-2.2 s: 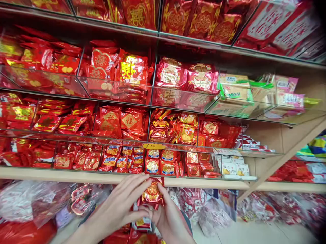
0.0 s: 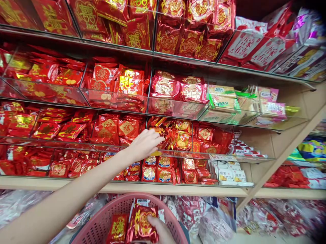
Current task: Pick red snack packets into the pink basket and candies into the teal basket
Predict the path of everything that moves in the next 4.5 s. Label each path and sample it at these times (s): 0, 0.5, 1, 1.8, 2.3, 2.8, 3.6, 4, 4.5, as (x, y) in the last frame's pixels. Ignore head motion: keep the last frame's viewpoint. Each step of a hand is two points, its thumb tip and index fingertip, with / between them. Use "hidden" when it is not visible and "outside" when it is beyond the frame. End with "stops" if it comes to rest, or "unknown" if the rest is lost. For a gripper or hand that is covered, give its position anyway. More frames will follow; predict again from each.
dark red snack packet with gold heart: (143, 223) (147, 216) hidden hidden hidden hidden hidden hidden hidden
dark red snack packet with gold heart: (159, 134) (154, 142) (144, 213) (142, 220) (144, 220) (146, 219) hidden hidden hidden
dark red snack packet with gold heart: hidden hidden hidden hidden hidden (157, 136) (154, 213) (152, 211) (147, 215)
left hand: (158, 148)/(164, 142) (155, 146)/(160, 134) (150, 205)/(154, 192) (150, 152)/(153, 146) (157, 135)/(156, 131) (155, 131)/(156, 125) (142, 211)/(155, 206) (138, 220)/(154, 214) (145, 238)/(149, 190)
right hand: (148, 212)/(145, 218) (157, 201)/(144, 206) (160, 201)/(142, 202) (149, 210)/(140, 215) unknown

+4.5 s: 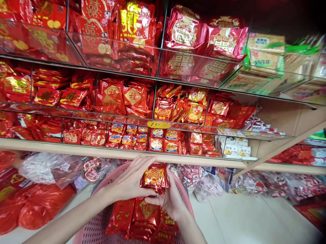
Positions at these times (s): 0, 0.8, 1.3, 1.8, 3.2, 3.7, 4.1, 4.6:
dark red snack packet with gold heart: (155, 176) (156, 181) (159, 182) (158, 181) hidden hidden hidden hidden
dark red snack packet with gold heart: hidden hidden hidden (165, 106) (157, 179) stops
left hand: (154, 192)/(157, 157) (161, 120)/(165, 106) (163, 114)/(164, 104) (163, 113)/(163, 109) (157, 174)/(159, 168) (162, 107)/(166, 104) (163, 109)/(165, 103) (164, 108)/(165, 106)
right hand: (166, 169)/(152, 169) (170, 171)/(150, 175) (173, 173)/(163, 168) (172, 173)/(159, 168) (166, 175)/(151, 176) (170, 175)/(155, 170) (170, 175)/(155, 172) (169, 173)/(150, 176)

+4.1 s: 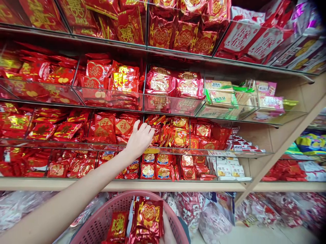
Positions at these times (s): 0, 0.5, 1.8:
dark red snack packet with gold heart: hidden (154, 135) (146, 221)
left hand: (151, 137)/(153, 132) (151, 137)/(152, 135) (151, 207)/(152, 203)
right hand: (162, 209)/(147, 207) (161, 207)/(141, 212) (156, 214)/(141, 215)

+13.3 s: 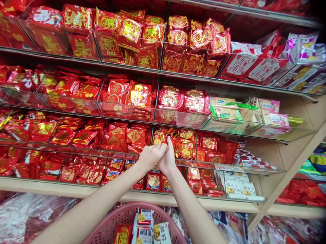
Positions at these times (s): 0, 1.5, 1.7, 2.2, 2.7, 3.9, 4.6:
gold and red biscuit packet: hidden (159, 146) (160, 151) (180, 203) (177, 212) (173, 221) (168, 215)
left hand: (161, 151)/(161, 149) (160, 136)/(164, 134) (160, 136)/(164, 134) (165, 141)/(165, 131) (166, 135)/(163, 131) (165, 135)/(163, 128) (160, 165)/(165, 151)
right hand: (170, 137)/(164, 148) (165, 141)/(160, 139) (167, 149)/(161, 146) (189, 200)/(177, 194) (186, 208)/(176, 203) (182, 216)/(170, 211) (179, 207)/(165, 202)

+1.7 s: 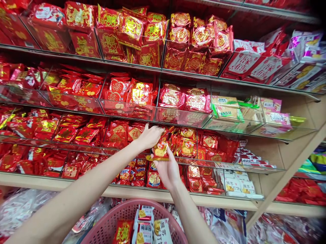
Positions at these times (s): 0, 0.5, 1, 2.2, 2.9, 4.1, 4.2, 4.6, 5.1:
gold and red biscuit packet: (161, 149) (180, 200) (177, 208) (173, 217) (168, 211) (160, 219) (156, 220) (156, 229) hidden
gold and red biscuit packet: hidden hidden hidden hidden (168, 154) (140, 225) (134, 218) (141, 220) (139, 224)
left hand: (161, 134)/(165, 132) (166, 139)/(165, 129) (167, 134)/(163, 129) (166, 133)/(164, 126) (160, 163)/(166, 149) (139, 236)/(143, 200) (137, 229)/(138, 195) (141, 230)/(140, 194) (140, 230)/(137, 195)
right hand: (167, 147)/(161, 144) (189, 197)/(177, 190) (186, 204)/(177, 199) (182, 211)/(170, 207) (179, 203)/(166, 199) (164, 208)/(149, 205) (163, 209)/(148, 207) (153, 211)/(139, 212) (148, 214)/(131, 218)

